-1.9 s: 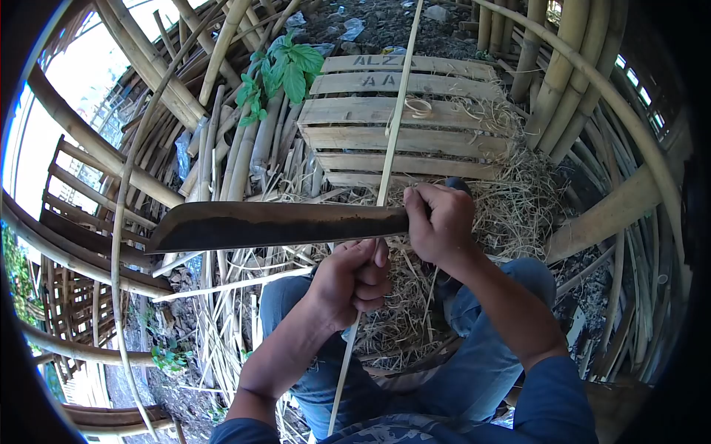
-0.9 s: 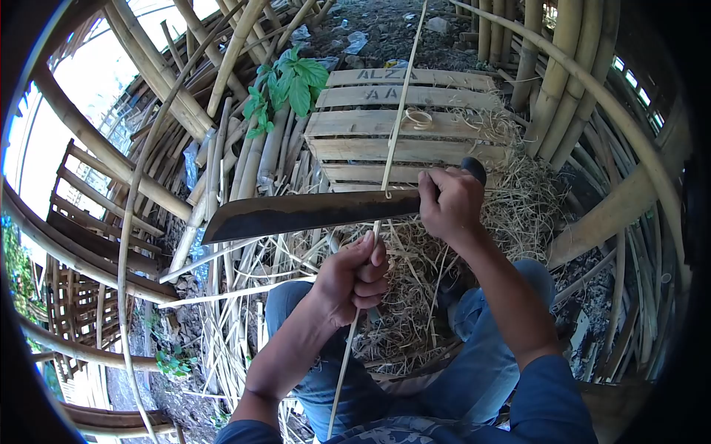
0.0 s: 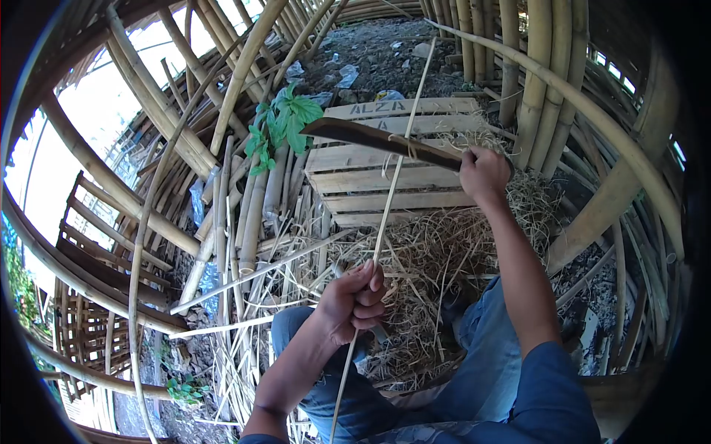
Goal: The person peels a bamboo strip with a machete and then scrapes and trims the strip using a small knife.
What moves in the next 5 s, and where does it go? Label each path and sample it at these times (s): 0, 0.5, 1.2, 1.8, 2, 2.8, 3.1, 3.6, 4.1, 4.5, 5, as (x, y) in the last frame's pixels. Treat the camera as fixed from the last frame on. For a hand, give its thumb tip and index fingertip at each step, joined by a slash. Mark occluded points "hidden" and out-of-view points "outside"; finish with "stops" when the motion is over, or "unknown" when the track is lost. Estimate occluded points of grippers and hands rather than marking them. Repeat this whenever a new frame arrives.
machete with dark handle: (405, 147) (470, 111) (463, 128) (408, 190) (394, 215) (357, 170) (378, 165) (389, 160) (388, 170) stops
long thin bamboo strip: (379, 242) (399, 247) (382, 285) (350, 286) (342, 295) (190, 194) (184, 103) (261, 13) outside outside outside
left hand: (368, 262)/(372, 284) (354, 312)/(352, 338) (310, 410)/(323, 413) (312, 393)/(314, 408) (304, 398)/(310, 414) (152, 235)/(160, 242) (158, 109)/(134, 117) outside outside outside outside
right hand: (468, 151)/(469, 159) (518, 143)/(517, 148) (512, 154)/(510, 160) (427, 212)/(445, 212) (413, 231)/(428, 215) (371, 201)/(383, 195) (379, 193)/(396, 189) (386, 180)/(403, 176) (388, 187)/(402, 186) (383, 180)/(398, 180) (388, 190)/(402, 185)

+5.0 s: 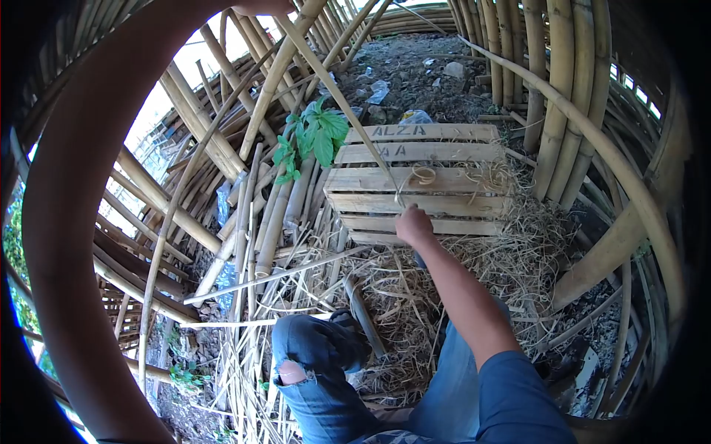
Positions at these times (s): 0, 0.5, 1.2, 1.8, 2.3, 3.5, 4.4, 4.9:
machete with dark handle: (400, 196) (402, 178) (405, 190) (401, 205) (399, 203) (404, 173) (398, 210) (399, 190)
left hand: (286, 7)/outside (284, 6)/outside (290, 7)/outside (290, 8)/outside (290, 9)/outside (291, 14)/(269, 2) (284, 12)/(267, 6) (284, 8)/(253, 15)
right hand: (398, 216)/(413, 211) (399, 197)/(411, 201) (400, 208)/(408, 214) (394, 218)/(406, 222) (394, 210)/(405, 216) (397, 196)/(409, 200) (393, 223)/(404, 226) (395, 203)/(402, 216)

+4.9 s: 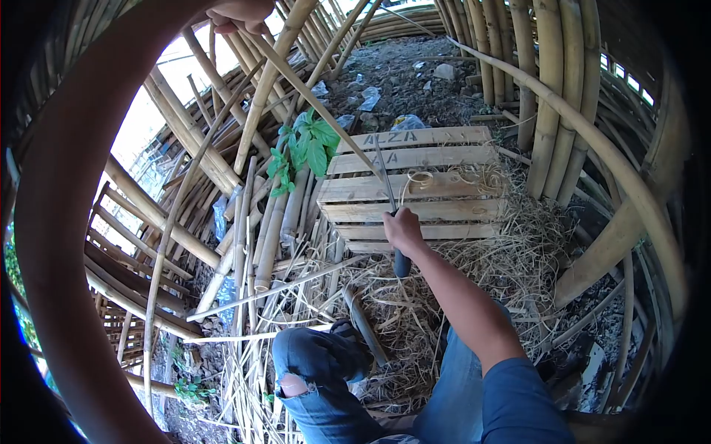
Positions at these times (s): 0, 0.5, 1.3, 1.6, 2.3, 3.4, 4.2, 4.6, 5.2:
long thin bamboo strip: (264, 47) (265, 51) (263, 51) (266, 51) (270, 51) (268, 52) (266, 51) (266, 52) (227, 119)
left hand: (259, 26)/(229, 35) (259, 26)/(231, 36) (258, 27)/(233, 33) (262, 26)/(234, 35) (262, 25)/(238, 36) (263, 28)/(272, 4) (270, 25)/(250, 25) (268, 34)/(239, 37) (227, 117)/(207, 123)
right hand: (387, 213)/(395, 225) (387, 210)/(395, 219) (385, 207)/(398, 211) (387, 225)/(399, 226) (381, 216)/(391, 221) (376, 216)/(388, 222) (376, 213)/(388, 219) (379, 221)/(389, 227) (375, 222)/(380, 235)

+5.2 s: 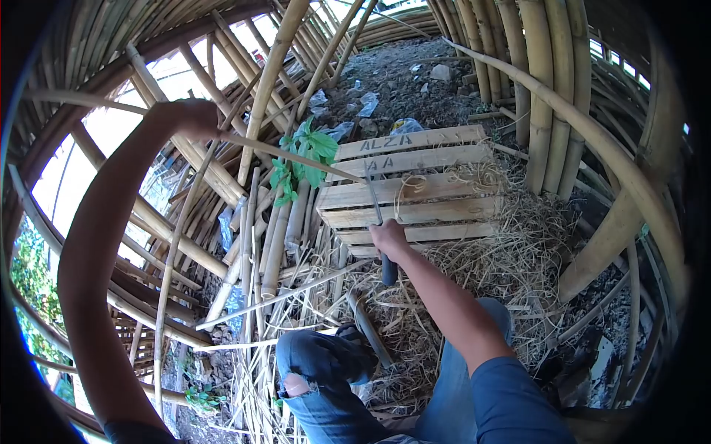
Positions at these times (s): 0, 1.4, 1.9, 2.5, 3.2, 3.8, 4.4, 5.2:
machete with dark handle: (378, 213) (371, 207) (373, 210) (367, 216) (359, 197) (362, 207) (365, 223) (367, 221)
long thin bamboo strip: (222, 135) (231, 133) (230, 134) (229, 125) (233, 124) (245, 123) (239, 130) (239, 131)
left hand: (222, 134)/(204, 140) (236, 147)/(218, 136) (238, 147)/(220, 136) (232, 140)/(217, 124) (235, 137)/(216, 119) (245, 131)/(226, 114) (243, 135)/(221, 122) (243, 139)/(223, 123)
right hand: (372, 226)/(377, 239) (370, 229)/(386, 229) (373, 230)/(384, 231) (370, 232)/(381, 234) (358, 223)/(371, 223) (358, 222)/(372, 227) (361, 241)/(373, 241) (363, 239)/(375, 242)

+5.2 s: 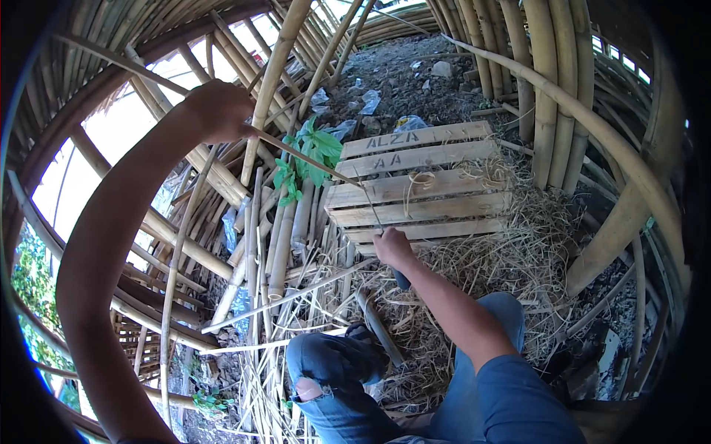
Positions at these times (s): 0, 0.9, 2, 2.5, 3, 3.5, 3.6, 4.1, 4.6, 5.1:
machete with dark handle: (377, 219) (381, 213) (387, 224) (384, 223) (393, 204) (410, 165) (410, 151) (343, 189) (338, 256) (372, 202)
long thin bamboo strip: (249, 129) (251, 127) (248, 127) (243, 135) (234, 174) (286, 282) (293, 295) (364, 252) (362, 262) (369, 268)
left hand: (253, 136)/(231, 121) (257, 134)/(237, 119) (257, 136)/(231, 122) (254, 143)/(226, 132) (223, 182)/(200, 178) (277, 321)/(280, 333) (290, 319)/(299, 331) (365, 257)/(378, 263) (363, 270)/(372, 265) (368, 286)/(375, 291)
right hand: (374, 237)/(385, 240) (377, 223)/(382, 234) (385, 235)/(395, 241) (378, 234)/(387, 238) (385, 216)/(392, 234) (399, 215)/(405, 225) (397, 218)/(401, 223) (401, 222)/(415, 221) (385, 249)/(391, 235) (418, 214)/(421, 207)

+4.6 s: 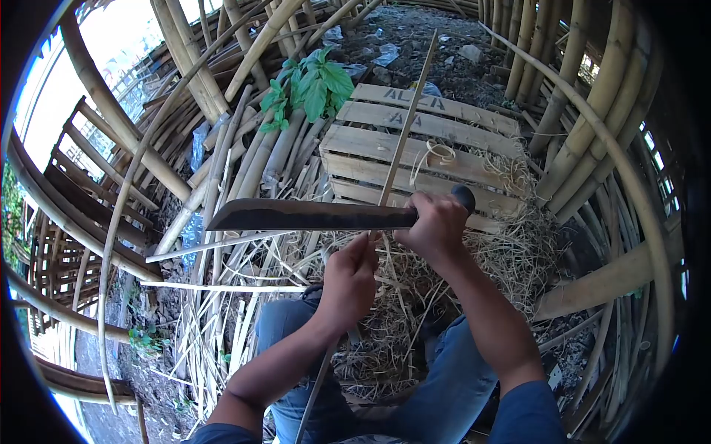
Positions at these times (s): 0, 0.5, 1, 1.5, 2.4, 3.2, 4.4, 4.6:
machete with dark handle: (339, 216) (394, 161) (374, 187) (410, 161) (413, 199) (523, 160) (513, 174) (488, 186)
long thin bamboo strip: (373, 235) (380, 244) (383, 234) (388, 250) (385, 268) (416, 282) (426, 278) (421, 276)
left hand: (374, 247)/(383, 242) (375, 267)/(379, 275) (378, 253)/(380, 258) (378, 277)/(376, 280) (359, 316)/(362, 306) (332, 362)/(347, 340) (338, 357)/(351, 353) (345, 356)/(350, 356)
right hand: (401, 224)/(414, 210) (445, 194)/(449, 187) (431, 209)/(442, 202) (456, 192)/(463, 186) (466, 199)/(471, 195) (534, 200)/(538, 200) (531, 218)/(534, 214) (524, 219)/(527, 215)

